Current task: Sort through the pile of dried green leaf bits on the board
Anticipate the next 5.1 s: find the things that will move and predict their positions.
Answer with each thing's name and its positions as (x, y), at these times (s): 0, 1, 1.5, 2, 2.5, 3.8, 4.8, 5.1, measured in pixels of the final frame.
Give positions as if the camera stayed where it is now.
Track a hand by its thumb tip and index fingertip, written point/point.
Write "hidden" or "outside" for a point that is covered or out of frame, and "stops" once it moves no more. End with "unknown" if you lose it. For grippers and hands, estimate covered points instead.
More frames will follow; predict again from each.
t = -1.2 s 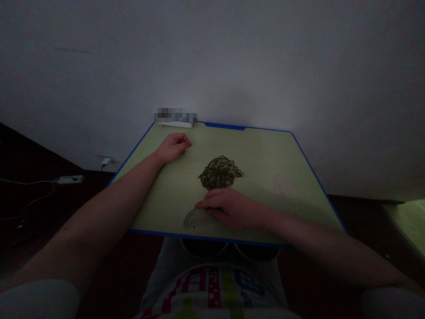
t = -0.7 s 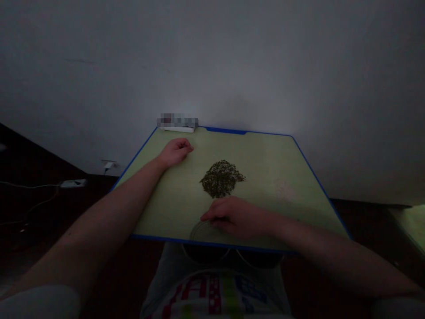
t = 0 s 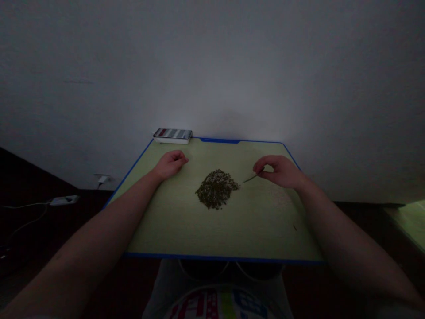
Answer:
clear plastic protractor: (257, 175) (249, 187) (250, 187) (268, 190) (260, 182) (255, 182) (266, 191) (261, 195)
right hand: (258, 173)/(257, 173) (254, 186)/(253, 189) (255, 186)/(253, 190) (272, 188)/(271, 191) (262, 179)/(259, 181) (260, 179)/(256, 182) (269, 192)/(257, 184) (257, 197)/(256, 196)

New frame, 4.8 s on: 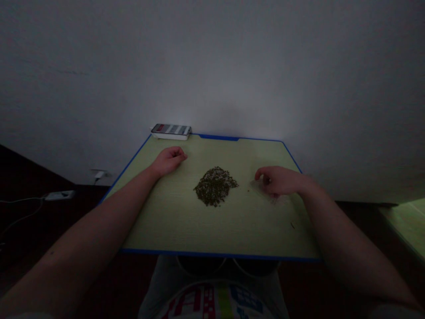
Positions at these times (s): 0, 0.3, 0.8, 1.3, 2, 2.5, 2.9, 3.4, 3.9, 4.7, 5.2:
clear plastic protractor: (264, 189) (259, 193) (254, 190) (251, 185) (247, 180) (246, 181) (254, 170) (251, 191) (251, 191) (242, 198) (239, 199)
right hand: (268, 190)/(256, 182) (255, 195)/(254, 194) (246, 191)/(248, 190) (252, 184)/(247, 190) (250, 178)/(240, 181) (250, 177)/(240, 181) (255, 171)/(246, 168) (253, 189)/(244, 185) (253, 191)/(241, 186) (245, 197)/(232, 194) (243, 197)/(231, 194)

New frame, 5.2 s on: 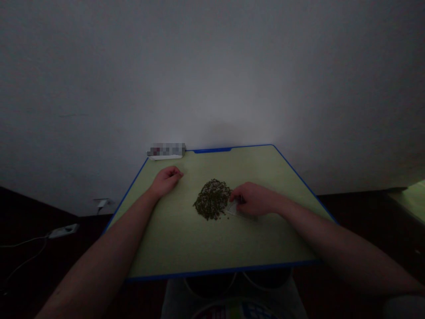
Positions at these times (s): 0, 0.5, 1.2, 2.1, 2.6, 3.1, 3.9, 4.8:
clear plastic protractor: (239, 208) (240, 211) (240, 207) (236, 211) (235, 213) (223, 233) (209, 253) (210, 259)
right hand: (242, 206)/(230, 204) (240, 209)/(229, 208) (240, 205)/(228, 204) (236, 209)/(225, 209) (234, 211)/(223, 212) (226, 229)/(216, 230) (209, 256)/(201, 251) (210, 256)/(198, 256)

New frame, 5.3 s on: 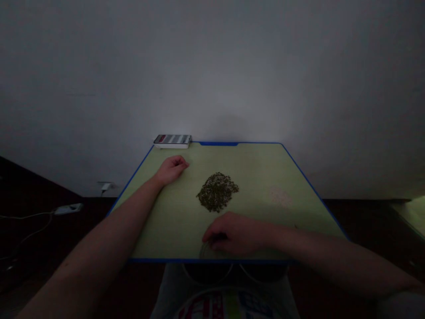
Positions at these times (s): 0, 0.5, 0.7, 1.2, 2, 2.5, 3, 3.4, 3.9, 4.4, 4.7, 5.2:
clear plastic protractor: (215, 248) (246, 176) (253, 173) (246, 180) (248, 178) (238, 173) (248, 186) (247, 178) (251, 186) (253, 190) (257, 190) (255, 186)
right hand: (215, 248)/(202, 245) (246, 180)/(240, 176) (250, 174)/(246, 168) (247, 180)/(241, 173) (248, 177)/(243, 171) (241, 171)/(234, 166) (251, 184)/(242, 180) (248, 175)/(241, 170) (250, 183)/(242, 178) (254, 187)/(245, 184) (257, 188)/(247, 185) (256, 184)/(248, 181)

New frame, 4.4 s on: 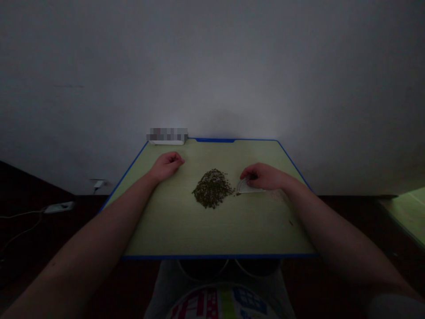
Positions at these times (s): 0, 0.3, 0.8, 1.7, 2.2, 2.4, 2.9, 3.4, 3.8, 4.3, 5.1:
clear plastic protractor: (249, 186) (252, 187) (250, 182) (251, 187) (251, 187) (251, 187) (254, 180) (254, 186) (256, 194) stops
right hand: (249, 183)/(241, 180) (253, 184)/(243, 182) (251, 181)/(244, 178) (253, 185)/(244, 183) (253, 184)/(244, 181) (253, 184)/(244, 181) (255, 178)/(248, 174) (256, 184)/(248, 179) (261, 193)/(250, 189) (259, 194)/(249, 190) (258, 195)/(248, 191)

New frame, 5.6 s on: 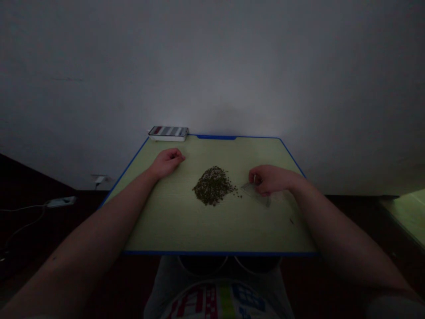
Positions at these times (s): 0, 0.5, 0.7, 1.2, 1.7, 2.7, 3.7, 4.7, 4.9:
clear plastic protractor: (257, 191) (259, 191) (255, 191) (260, 189) (256, 189) (263, 184) (251, 185) (253, 189) (256, 190)
right hand: (263, 191)/(252, 186) (263, 191)/(253, 185) (259, 192)/(249, 187) (264, 190)/(255, 185) (260, 189)/(250, 183) (269, 185)/(262, 188) (251, 182)/(241, 179) (251, 185)/(241, 184) (253, 187)/(243, 185)

